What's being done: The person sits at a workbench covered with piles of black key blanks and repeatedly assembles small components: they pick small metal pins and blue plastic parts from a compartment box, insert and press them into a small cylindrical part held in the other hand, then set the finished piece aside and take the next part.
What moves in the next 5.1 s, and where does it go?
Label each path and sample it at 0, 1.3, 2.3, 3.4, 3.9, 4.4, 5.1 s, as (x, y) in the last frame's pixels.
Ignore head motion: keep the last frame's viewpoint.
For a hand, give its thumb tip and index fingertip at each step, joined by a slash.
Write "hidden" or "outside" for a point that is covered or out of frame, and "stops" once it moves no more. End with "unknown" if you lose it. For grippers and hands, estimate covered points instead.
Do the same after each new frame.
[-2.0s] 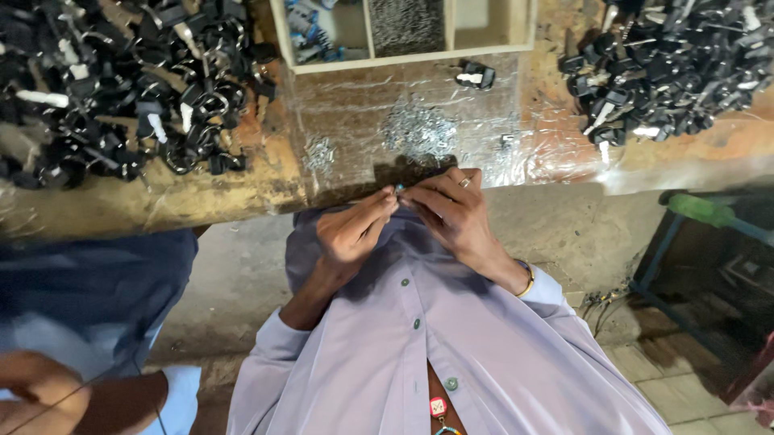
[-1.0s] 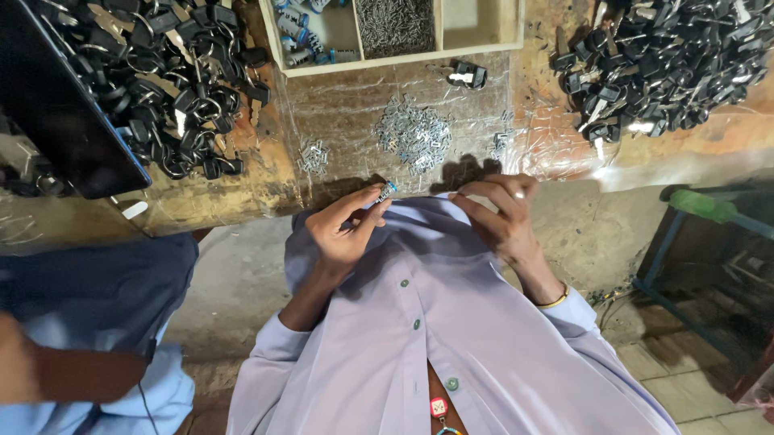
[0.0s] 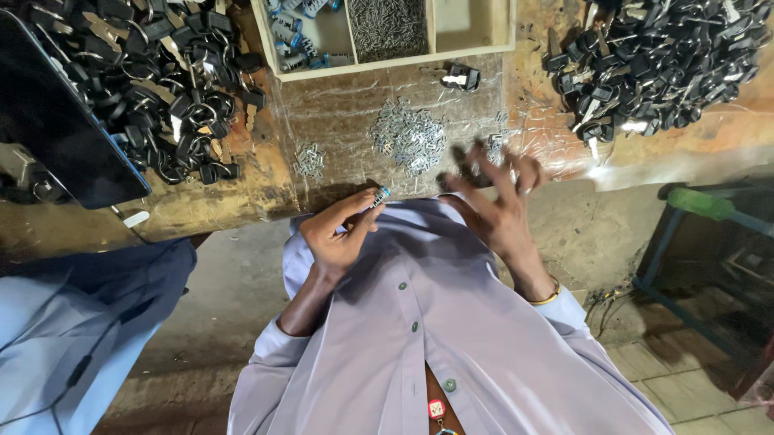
blue-capped lock cylinder: (380, 197) (381, 193) (370, 191) (338, 201) (346, 210) (351, 206) (351, 197)
left hand: (376, 210)/(369, 195) (371, 210)/(370, 200) (365, 206)/(358, 188) (337, 212)/(327, 202) (349, 214)/(338, 201) stops
right hand: (447, 202)/(451, 182) (391, 209)/(388, 199) (381, 201)/(387, 192) (366, 201)/(367, 189) (359, 214)/(346, 200) (371, 216)/(357, 206) (371, 205)/(365, 194)

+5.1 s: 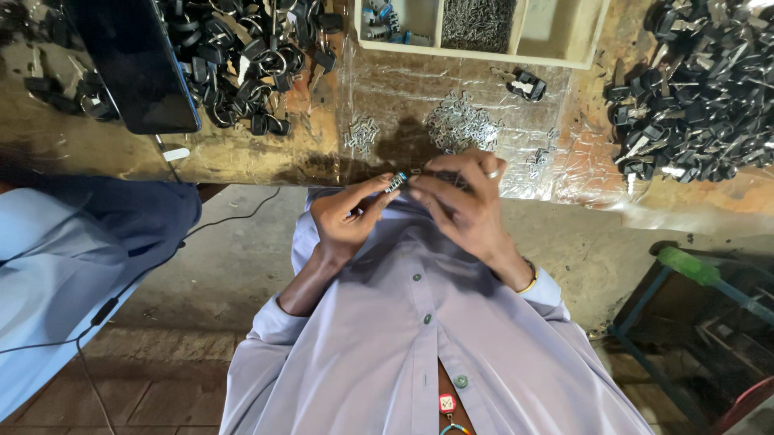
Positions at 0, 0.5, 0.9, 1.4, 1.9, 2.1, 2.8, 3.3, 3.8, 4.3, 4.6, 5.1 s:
blue-capped lock cylinder: (395, 182) (415, 197) (421, 197) (415, 214) (420, 203) (414, 190) (414, 187) (380, 191) (379, 187) (404, 184) stops
left hand: (390, 195)/(384, 179) (406, 207)/(404, 197) (412, 208)/(410, 196) (416, 222)/(418, 205) (413, 213)/(411, 197) (406, 202)/(402, 188) (406, 201)/(401, 188) (378, 202)/(367, 192) (377, 199)/(365, 187) (402, 199)/(392, 184) stops
right hand: (415, 194)/(415, 181) (423, 214)/(416, 204) (435, 220)/(421, 205) (440, 234)/(421, 215) (468, 192)/(469, 187) (462, 186)/(465, 179) (425, 194)/(445, 176) (397, 201)/(391, 178) (419, 198)/(428, 196) (425, 193)/(428, 187) (420, 191)/(421, 184) (407, 197)/(421, 186)

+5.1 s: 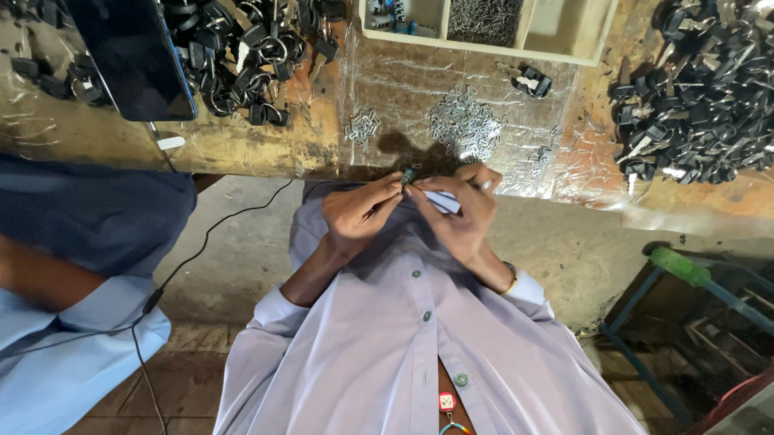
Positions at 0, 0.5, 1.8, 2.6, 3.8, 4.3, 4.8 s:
blue-capped lock cylinder: (408, 178) (407, 179) (421, 182) (418, 181) (432, 184) (439, 196) (425, 196)
left hand: (400, 191)/(392, 181) (403, 192)/(395, 177) (413, 191)/(407, 179) (412, 192)/(406, 176) (416, 197)/(417, 188) (429, 197)/(437, 186) (422, 201)/(417, 189)
right hand: (409, 192)/(424, 181) (428, 193)/(432, 189) (486, 173)/(489, 160) (472, 215)/(473, 209) (426, 203)/(441, 177) (442, 203)/(446, 181) (436, 210)/(441, 189)

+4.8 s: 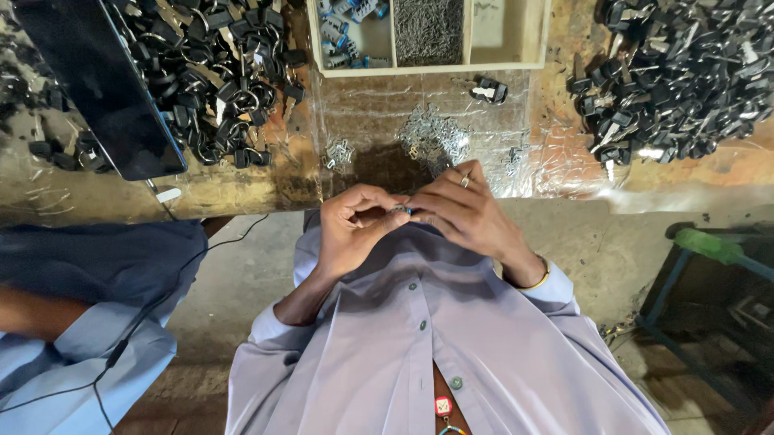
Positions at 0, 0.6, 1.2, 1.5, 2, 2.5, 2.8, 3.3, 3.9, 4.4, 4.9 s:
blue-capped lock cylinder: (403, 210) (397, 212) (406, 204) (408, 205) (444, 233) hidden hidden hidden hidden hidden hidden
black-headed keys on a ring: (489, 91) (489, 91) (531, 183) (449, 197) (468, 213) hidden hidden hidden hidden hidden hidden
blue-capped lock cylinder: hidden hidden hidden hidden hidden hidden hidden hidden (372, 3) (409, 13) outside
black-headed keys on a ring: hidden hidden hidden hidden hidden hidden hidden (678, 94) (499, 91) (512, 94) (507, 88)
left hand: (402, 216)/(395, 205) (394, 213)/(359, 221) (397, 205)/(364, 212) (398, 202)/(363, 210) (416, 232)/(379, 227) (405, 194)/(396, 184) (336, 89)/(326, 74) (369, 29)/outside (375, 15)/outside (409, 24)/outside (411, 11)/outside
right hand: (415, 222)/(415, 202) (488, 120)/(498, 97) (528, 198)/(538, 175) (455, 204)/(456, 189) (483, 219)/(458, 211) outside (607, 91)/(627, 60) (666, 80)/(664, 74) (505, 119)/(504, 102) (507, 88)/(515, 78) (444, 21)/(451, 7)

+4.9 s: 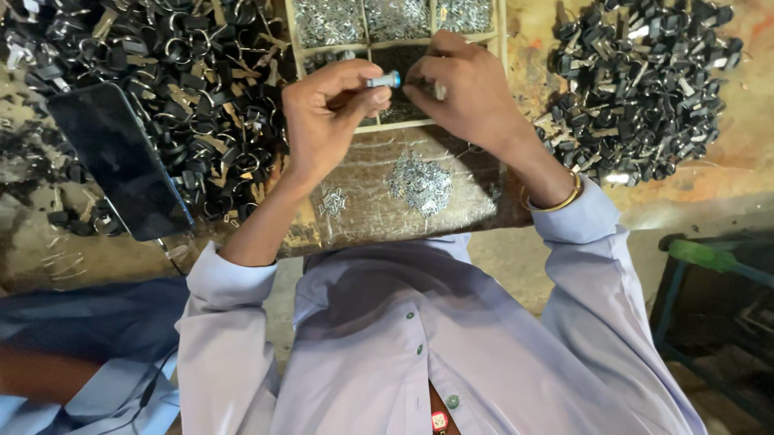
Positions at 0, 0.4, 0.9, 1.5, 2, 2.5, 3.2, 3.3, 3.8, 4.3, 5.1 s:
right hand: (412, 93)/(417, 82) (412, 69)/(416, 60) (402, 69)/(395, 63) (406, 79)/(400, 56) (410, 71)/(412, 64) (400, 74)/(395, 64) (398, 91)/(393, 77) (400, 92)/(395, 79) (409, 74)/(407, 65) (400, 83)/(394, 73) (405, 77)/(398, 68)

